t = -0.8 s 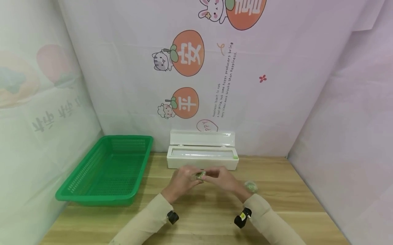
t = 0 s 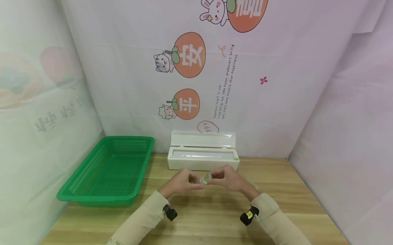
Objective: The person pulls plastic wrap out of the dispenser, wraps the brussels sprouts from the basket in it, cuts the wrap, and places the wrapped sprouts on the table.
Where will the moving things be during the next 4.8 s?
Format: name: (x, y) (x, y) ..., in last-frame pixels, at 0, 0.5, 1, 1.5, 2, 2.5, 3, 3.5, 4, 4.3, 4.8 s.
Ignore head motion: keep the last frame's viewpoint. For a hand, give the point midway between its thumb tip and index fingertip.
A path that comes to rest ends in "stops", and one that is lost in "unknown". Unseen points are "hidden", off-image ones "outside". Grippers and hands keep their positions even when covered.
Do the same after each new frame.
brussels sprout in plastic wrap: (206, 179) (207, 182) (208, 181) (210, 178) (208, 177) (206, 176) (206, 172) (201, 172) (200, 174) (200, 175) (201, 177)
left hand: (207, 187) (208, 191) (209, 191) (206, 178) (209, 180) (210, 178) (209, 174) (206, 174) (202, 175) stops
right hand: (210, 181) (211, 184) (212, 183) (214, 177) (212, 176) (210, 176) (211, 171) (209, 175) (210, 171) (211, 172) (210, 175)

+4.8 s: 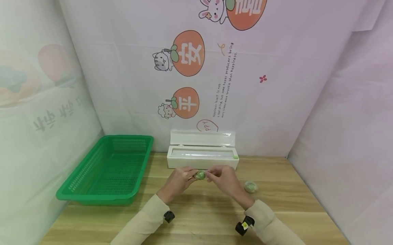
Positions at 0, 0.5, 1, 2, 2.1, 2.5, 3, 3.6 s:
brussels sprout in plastic wrap: (201, 176) (199, 175) (200, 178) (202, 180) (202, 180) (210, 180) (230, 192) (250, 199)
left hand: (202, 176) (202, 177) (204, 179) (206, 182) (206, 182) (214, 182) (234, 194) (252, 202)
right hand: (209, 174) (203, 179) (207, 176) (209, 177) (208, 178) (212, 181) (235, 193) (255, 201)

